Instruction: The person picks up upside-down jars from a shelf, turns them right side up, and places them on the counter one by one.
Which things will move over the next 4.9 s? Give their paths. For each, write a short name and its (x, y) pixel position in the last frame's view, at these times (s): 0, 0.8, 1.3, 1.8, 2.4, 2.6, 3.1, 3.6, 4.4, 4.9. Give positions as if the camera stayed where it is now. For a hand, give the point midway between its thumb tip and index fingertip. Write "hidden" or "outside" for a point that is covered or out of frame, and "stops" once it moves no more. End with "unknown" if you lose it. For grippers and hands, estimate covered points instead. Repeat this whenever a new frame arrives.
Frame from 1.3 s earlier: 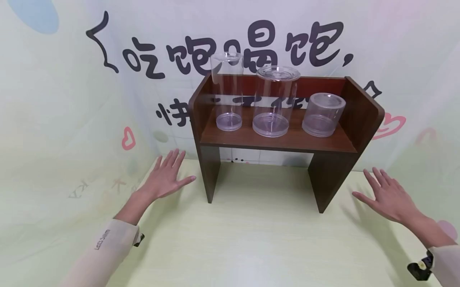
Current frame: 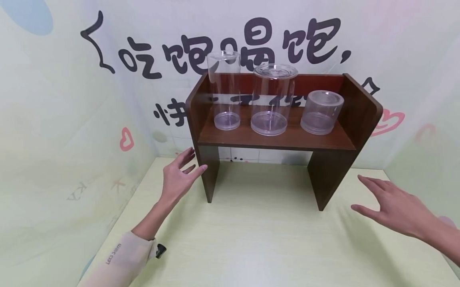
short frosted plastic jar: (321, 112) (321, 112) (321, 112) (321, 112) (320, 113) (320, 113) (320, 114) (319, 122) (315, 151) (309, 167)
right hand: (349, 192) (338, 178) (324, 137) (315, 109) (311, 98) (309, 98) (307, 102) (310, 109) (308, 141) (305, 157)

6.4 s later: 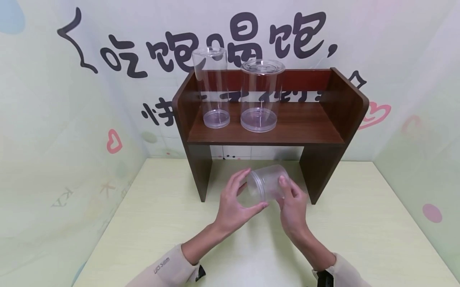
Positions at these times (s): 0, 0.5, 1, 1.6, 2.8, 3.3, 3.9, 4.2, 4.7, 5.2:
short frosted plastic jar: (268, 183) (262, 187) (242, 192) (223, 200) (202, 210) (199, 217) (196, 220) stops
left hand: (253, 186) (247, 189) (232, 190) (218, 195) (200, 206) (196, 211) (196, 216) (203, 209) (216, 185) (232, 149)
right hand: (270, 176) (270, 181) (289, 184) (332, 174) (326, 158) stops

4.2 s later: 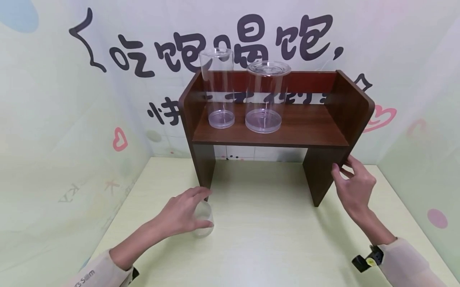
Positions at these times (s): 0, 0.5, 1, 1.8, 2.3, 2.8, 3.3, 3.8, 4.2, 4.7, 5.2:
wide clear plastic jar: (266, 97) (266, 97) (266, 97) (266, 97) (266, 97) (267, 97) (271, 98) (270, 96) (268, 106) (264, 141) (262, 170)
left hand: (206, 208) (220, 184) (237, 149) (256, 101) (263, 85) (267, 81) (266, 84) (259, 84) (247, 95) (237, 126) (232, 152)

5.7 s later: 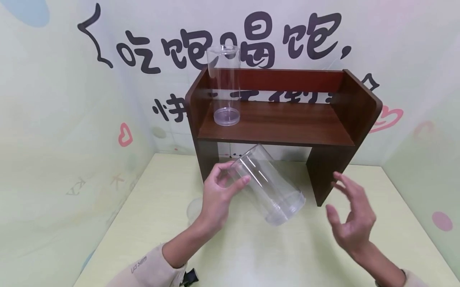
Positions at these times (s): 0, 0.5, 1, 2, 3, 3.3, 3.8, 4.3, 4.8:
wide clear plastic jar: (268, 185) (270, 187) (273, 190) (287, 189) (321, 204) (333, 210) (352, 214) (356, 212) (358, 212)
left hand: (237, 171) (238, 182) (240, 186) (200, 169) (195, 141) stops
right hand: (327, 188) (287, 203) (287, 200) (303, 189) (321, 196) (333, 201) (350, 203) (354, 201) (356, 199)

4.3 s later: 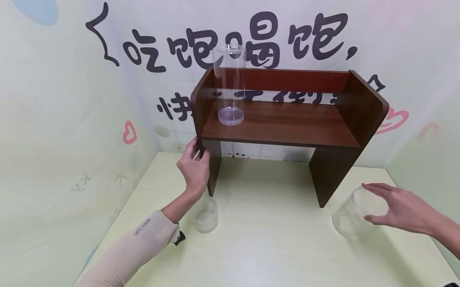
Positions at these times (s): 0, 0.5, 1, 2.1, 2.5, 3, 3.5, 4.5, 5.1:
wide clear plastic jar: (360, 213) (362, 213) (368, 221) stops
tall narrow clear plastic jar: (230, 84) (230, 84) (230, 84) (230, 84) (230, 84) (230, 84) (230, 84) (231, 87) (243, 89)
right hand: (357, 202) (360, 201) (348, 204) (294, 132) (272, 106) (247, 79) (235, 62) (227, 64) (240, 66)

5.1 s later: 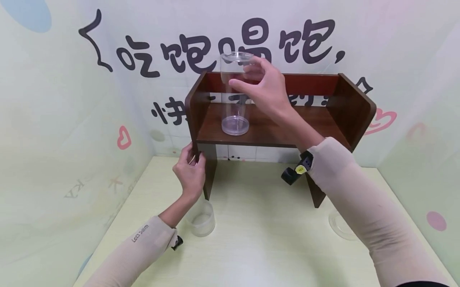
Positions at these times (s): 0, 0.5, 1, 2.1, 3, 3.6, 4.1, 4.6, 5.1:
tall narrow clear plastic jar: (236, 92) (255, 95) (273, 110) (298, 151) (294, 164) (288, 170) (279, 175) (267, 179) (257, 184)
left hand: (193, 148) (194, 148) (194, 147) (191, 150) (255, 172) (253, 180) (244, 183) (234, 182) (234, 182)
right hand: (233, 70) (256, 71) (275, 85) (306, 137) (313, 153) (307, 160) (306, 172) (334, 171) (333, 161)

